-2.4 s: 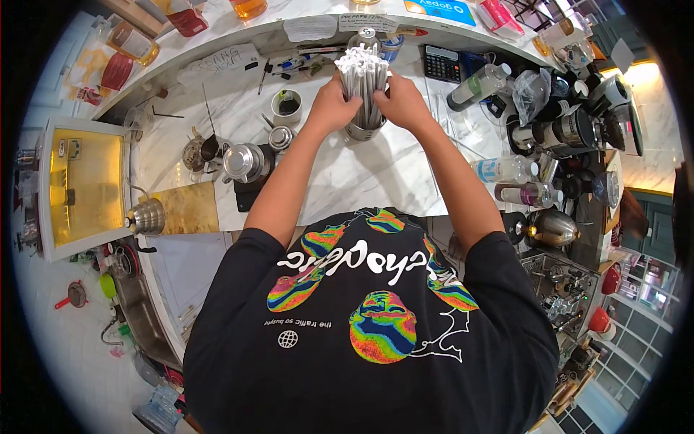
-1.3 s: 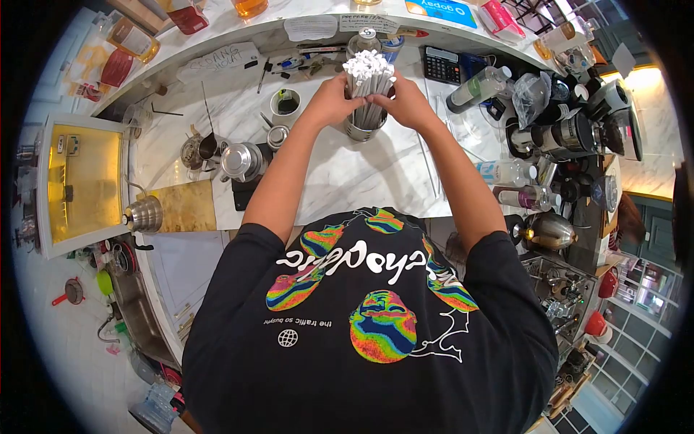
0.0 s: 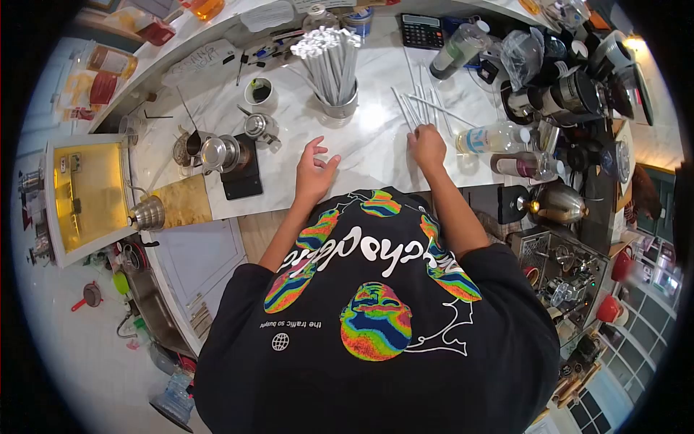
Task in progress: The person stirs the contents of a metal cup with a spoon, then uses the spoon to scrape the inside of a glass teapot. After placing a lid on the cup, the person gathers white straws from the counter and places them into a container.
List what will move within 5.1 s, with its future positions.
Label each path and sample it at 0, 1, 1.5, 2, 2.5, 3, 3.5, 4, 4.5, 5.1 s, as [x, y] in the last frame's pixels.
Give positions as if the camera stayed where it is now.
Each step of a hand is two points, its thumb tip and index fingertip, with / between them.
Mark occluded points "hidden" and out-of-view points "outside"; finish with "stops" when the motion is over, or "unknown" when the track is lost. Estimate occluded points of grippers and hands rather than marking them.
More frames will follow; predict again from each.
white wrapped straw: [404, 112] [455, 135] [454, 133] [451, 133] [455, 133] [408, 110] hidden hidden hidden hidden
white wrapped straw: hidden [426, 142] [428, 145] [407, 135] [401, 135] [343, 142] [294, 151] [304, 60] hidden hidden
left hand: [340, 156]/[322, 135] [424, 142]/[428, 141] [427, 144]/[429, 144] [405, 130]/[396, 129] [403, 130]/[394, 130] [345, 142]/[341, 143] [297, 151]/[293, 152] [308, 71]/[304, 68] [314, 94]/[290, 78] [331, 76]/[308, 55]
right hand: [411, 133]/[418, 133] [458, 157]/[459, 156] [458, 156]/[458, 155] [454, 157]/[455, 156] [455, 156]/[456, 155] [411, 126]/[413, 123] [351, 108]/[357, 96] [380, 132]/[386, 123] [367, 100]/[376, 86] [346, 65]/[345, 45]

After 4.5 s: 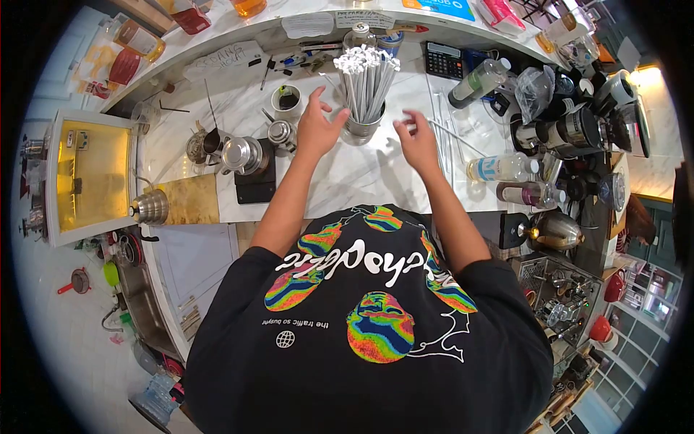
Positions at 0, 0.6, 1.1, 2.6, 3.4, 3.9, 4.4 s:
bundle of white wrapped straws: [365, 80] [365, 78] [370, 86] [371, 83] [377, 82] [370, 85] [371, 93]
left hand: [346, 109]/[324, 90] [364, 93]/[343, 70] [367, 97]/[359, 87] [356, 120]/[348, 91] [379, 106]/[361, 86] [373, 103]/[357, 72] [375, 104]/[365, 81]
right hand: [395, 122]/[404, 109] [379, 85]/[380, 66] [376, 93]/[381, 82] [388, 100]/[388, 68] [407, 115]/[416, 94] [381, 94]/[381, 79] [384, 99]/[382, 89]

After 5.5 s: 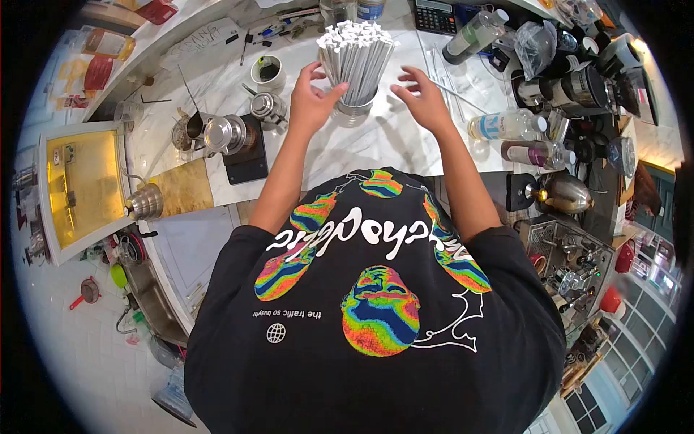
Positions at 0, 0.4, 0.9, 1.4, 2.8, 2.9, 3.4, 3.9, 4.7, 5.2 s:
white wrapped straw: hidden [443, 113] [453, 122] [466, 143] hidden hidden hidden hidden hidden hidden
white wrapped straw: hidden hidden [440, 113] [440, 129] [303, 124] [306, 118] [355, 51] hidden hidden hidden
left hand: [349, 89]/[323, 65] [352, 143]/[330, 122] [411, 140]/[400, 126] [442, 124]/[430, 122] [325, 140]/[319, 141] [325, 130]/[316, 132] [347, 93]/[346, 82] [350, 88]/[340, 83] [349, 84]/[339, 84] [344, 94]/[333, 88]
right hand: [391, 87]/[402, 68] [440, 123]/[446, 121] [452, 130]/[453, 131] [467, 137]/[469, 138] [380, 87]/[386, 77] [382, 107]/[392, 95] [405, 109]/[411, 105] [382, 77]/[390, 68] [371, 70]/[384, 54] [403, 94]/[412, 83]

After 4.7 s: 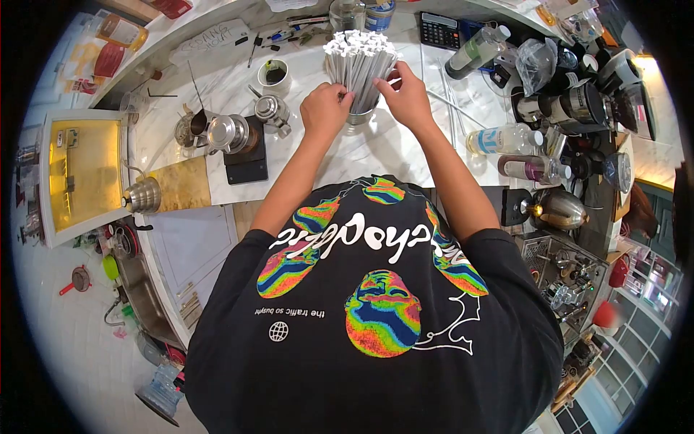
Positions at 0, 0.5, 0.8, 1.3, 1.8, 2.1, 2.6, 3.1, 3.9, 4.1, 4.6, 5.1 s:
white wrapped straw: [422, 76] [422, 76] [422, 85] [424, 82] [456, 123] [461, 128] [447, 115] [453, 42] hidden hidden hidden hidden
white wrapped straw: [455, 109] [455, 109] [455, 109] [455, 109] [467, 114] [470, 109] [420, 132] [339, 114] [332, 28] hidden hidden hidden
left hand: [352, 92]/[343, 91] [347, 101]/[337, 95] [348, 138]/[339, 131] [382, 150]/[374, 144] [451, 103]/[452, 95] [444, 102]/[444, 98] [406, 148]/[401, 144] [352, 155]/[347, 153] [351, 80]/[343, 72] [351, 107]/[338, 91] [340, 94]/[313, 73] [342, 111]/[319, 92]
right hand: [374, 79]/[388, 65] [404, 105]/[414, 94] [422, 102]/[429, 102] [436, 124]/[437, 126] [463, 161]/[463, 161] [466, 164]/[467, 163] [458, 157]/[459, 156] [408, 84]/[412, 77] [405, 125]/[407, 120] [407, 124]/[408, 120] [383, 79]/[393, 64] [405, 102]/[417, 90]

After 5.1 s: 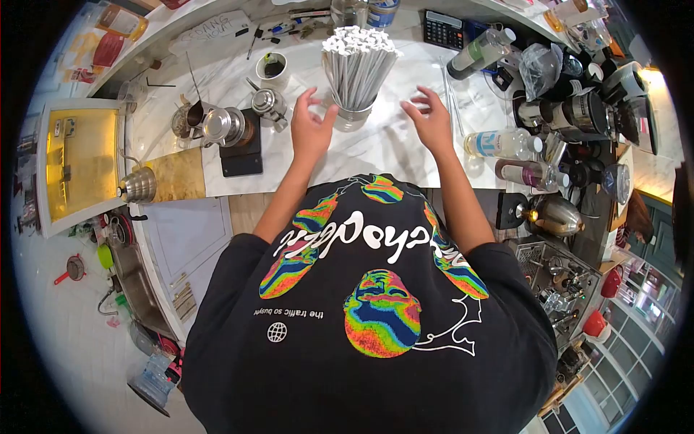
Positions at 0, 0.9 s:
white wrapped straw: [448, 109] [498, 141]
left hand: [339, 107]/[317, 87] [405, 151]/[401, 140]
right hand: [404, 101]/[416, 89] [451, 152]/[453, 150]

